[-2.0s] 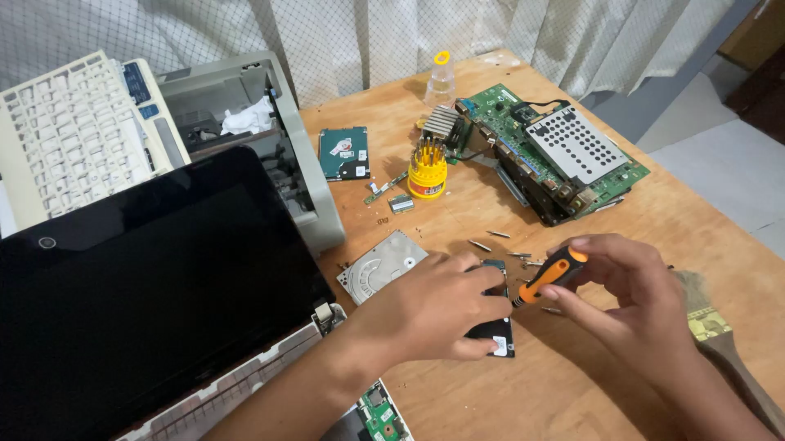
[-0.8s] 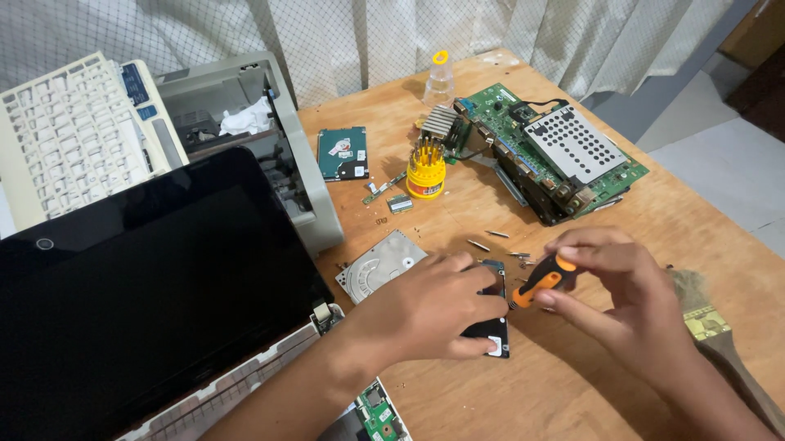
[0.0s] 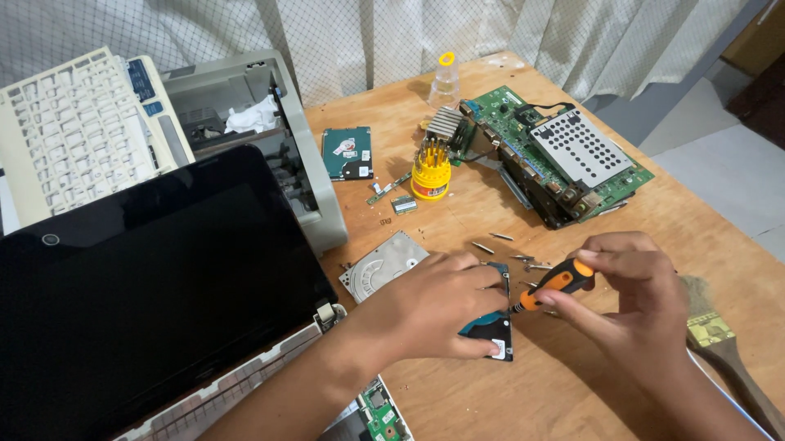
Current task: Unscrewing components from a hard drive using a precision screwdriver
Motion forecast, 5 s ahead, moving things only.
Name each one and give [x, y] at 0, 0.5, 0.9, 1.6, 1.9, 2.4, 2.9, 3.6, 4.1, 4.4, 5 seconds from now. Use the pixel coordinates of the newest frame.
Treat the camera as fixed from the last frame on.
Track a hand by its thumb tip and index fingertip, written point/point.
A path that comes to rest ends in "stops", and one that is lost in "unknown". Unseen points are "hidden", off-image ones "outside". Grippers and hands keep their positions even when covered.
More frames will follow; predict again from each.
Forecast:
left hand: [492, 350]/[507, 303] [496, 351]/[508, 302] [495, 351]/[502, 306] [494, 352]/[494, 314] [492, 351]/[491, 313] [495, 349]/[497, 310] [496, 349]/[495, 310] [497, 345]/[492, 315] [496, 348]/[499, 316] [496, 346]/[503, 311] [495, 347]/[495, 310]
right hand: [542, 302]/[591, 262] [554, 308]/[572, 253] [550, 300]/[576, 259] [557, 290]/[589, 253] [555, 295]/[584, 255] [555, 298]/[577, 257] [557, 298]/[579, 258] [559, 293]/[585, 256] [566, 292]/[586, 250] [565, 294]/[593, 253] [561, 296]/[584, 251]

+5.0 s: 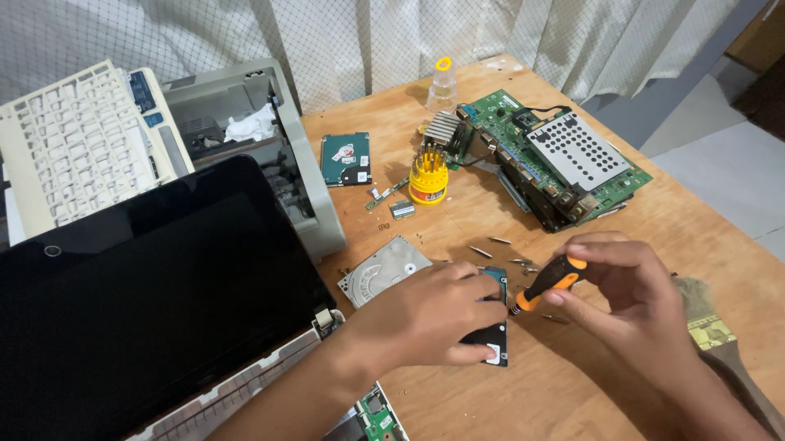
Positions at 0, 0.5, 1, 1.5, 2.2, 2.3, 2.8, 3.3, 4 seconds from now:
orange and black precision screwdriver: [549, 282] [540, 281] [538, 283] [537, 283] [534, 276] [531, 277] [532, 280] [527, 281] [528, 287]
left hand: [492, 352]/[492, 315] [492, 354]/[497, 308] [491, 354]/[495, 308] [490, 356]/[506, 304] [491, 354]/[507, 300] [491, 354]/[501, 304] [491, 354]/[505, 304] [490, 354]/[498, 303] [513, 307]/[538, 281]
right hand: [556, 301]/[578, 256] [559, 297]/[562, 256] [549, 300]/[558, 258] [538, 310]/[560, 258] [527, 303]/[557, 255] [530, 300]/[549, 253] [528, 309]/[554, 255] [539, 286]/[537, 255] [538, 293]/[526, 263]

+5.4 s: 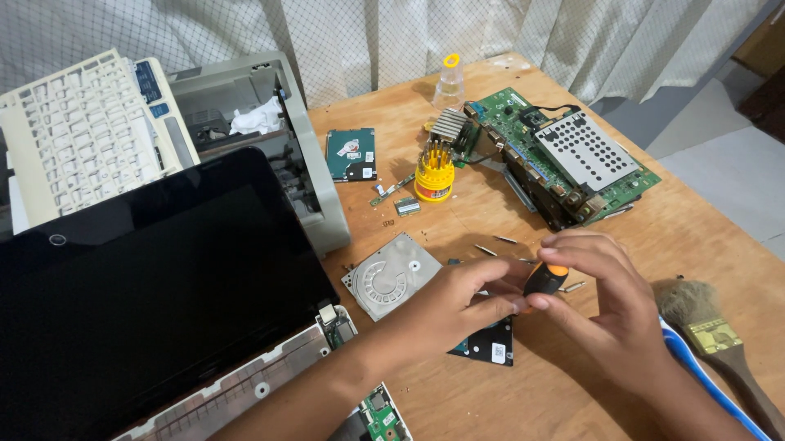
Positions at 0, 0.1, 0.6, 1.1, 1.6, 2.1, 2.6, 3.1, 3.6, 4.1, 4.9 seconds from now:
orange and black precision screwdriver: [543, 283] [543, 283] [546, 285] [554, 283] [600, 268] [642, 254] [653, 251] [738, 244] [683, 247] [678, 249] [669, 251]
left hand: [525, 301]/[542, 278] [524, 302]/[542, 277] [528, 304]/[548, 278] [528, 307]/[544, 276] [517, 295]/[520, 260] [517, 303]/[526, 278] [459, 372]/[499, 273] [493, 322]/[515, 276] [526, 266]/[523, 255] [528, 271]/[528, 257] [529, 267]/[537, 259]
right hand: [535, 298]/[547, 253] [534, 298]/[545, 255] [538, 305]/[554, 259] [546, 303]/[574, 255] [598, 282]/[654, 244] [635, 264]/[704, 228] [644, 262]/[716, 226] [752, 237]/outside [683, 243]/[730, 217] [674, 244]/[715, 218] [666, 247]/[708, 220]

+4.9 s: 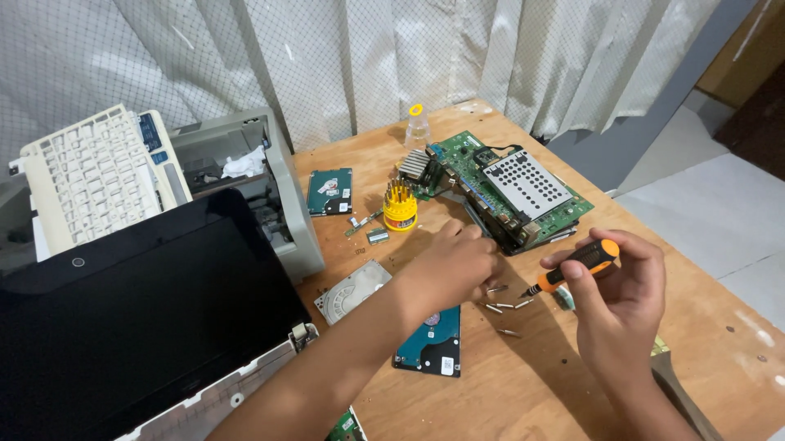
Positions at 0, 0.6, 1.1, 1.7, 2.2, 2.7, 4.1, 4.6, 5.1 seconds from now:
orange and black precision screwdriver: [574, 267] [576, 267] [573, 267] [575, 267] [574, 268] [566, 270] [561, 273] [559, 273] [554, 275]
left hand: [485, 289]/[492, 281] [469, 290]/[467, 280] [475, 283]/[475, 278] [480, 284]/[483, 273] [481, 286]/[478, 285] [431, 323]/[425, 328] [406, 321]/[423, 330] [410, 321]/[425, 327] [399, 320]/[421, 332]
right hand: [572, 264]/[600, 240] [574, 265]/[600, 239] [570, 264]/[596, 240] [572, 264]/[596, 240] [573, 263]/[601, 241] [565, 266]/[591, 242] [561, 266]/[585, 247] [558, 269]/[585, 247] [551, 272]/[580, 249]

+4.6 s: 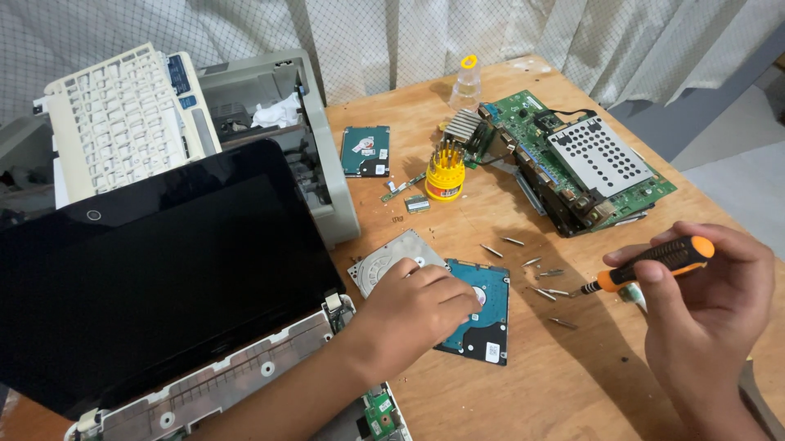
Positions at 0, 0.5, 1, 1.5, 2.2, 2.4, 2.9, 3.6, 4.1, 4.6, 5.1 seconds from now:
orange and black precision screwdriver: [649, 263] [644, 265] [547, 288] [552, 243] [513, 255] [512, 256] [513, 257] [486, 276] stops
left hand: [455, 300]/[472, 308] [442, 297]/[467, 313] [460, 315]/[473, 310] [465, 321]/[475, 307] [463, 321]/[472, 302] [462, 319]/[470, 303] [462, 320]/[470, 303] [469, 304]/[478, 283] [484, 300]/[491, 290] [483, 302]/[496, 279] [483, 301]/[488, 287]
right hand: [648, 258]/[691, 235] [640, 261]/[684, 237] [534, 302]/[558, 263] [531, 274]/[557, 202] [492, 278]/[525, 220] [491, 279]/[523, 221] [492, 283]/[520, 226] [473, 302]/[490, 249] [485, 289]/[503, 252] stops

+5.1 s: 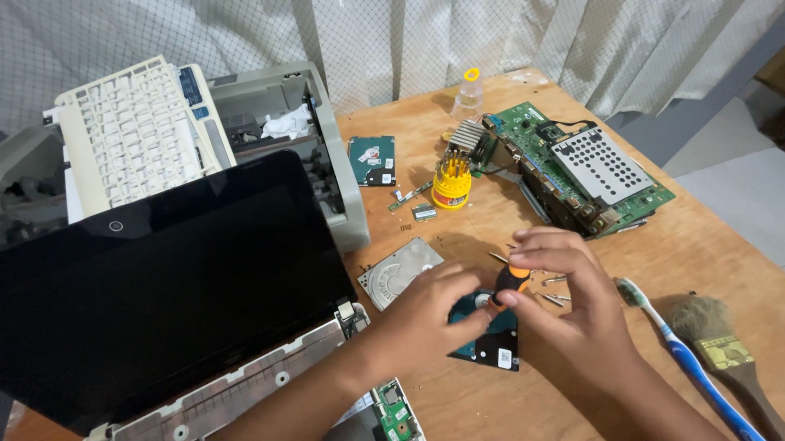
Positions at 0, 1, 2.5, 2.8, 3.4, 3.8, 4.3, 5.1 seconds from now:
left hand: [500, 308]/[504, 295] [497, 322]/[507, 280] [496, 308]/[512, 271] [498, 316]/[506, 287] [498, 307]/[507, 289] [503, 314]/[496, 296] [503, 311]/[492, 298] [505, 315]/[513, 293]
right hand: [507, 293]/[516, 262] [490, 302]/[502, 270] [495, 297]/[508, 263] [487, 304]/[502, 267] [501, 295]/[507, 264] [503, 297]/[504, 274] [491, 300]/[507, 268] [493, 307]/[498, 273]

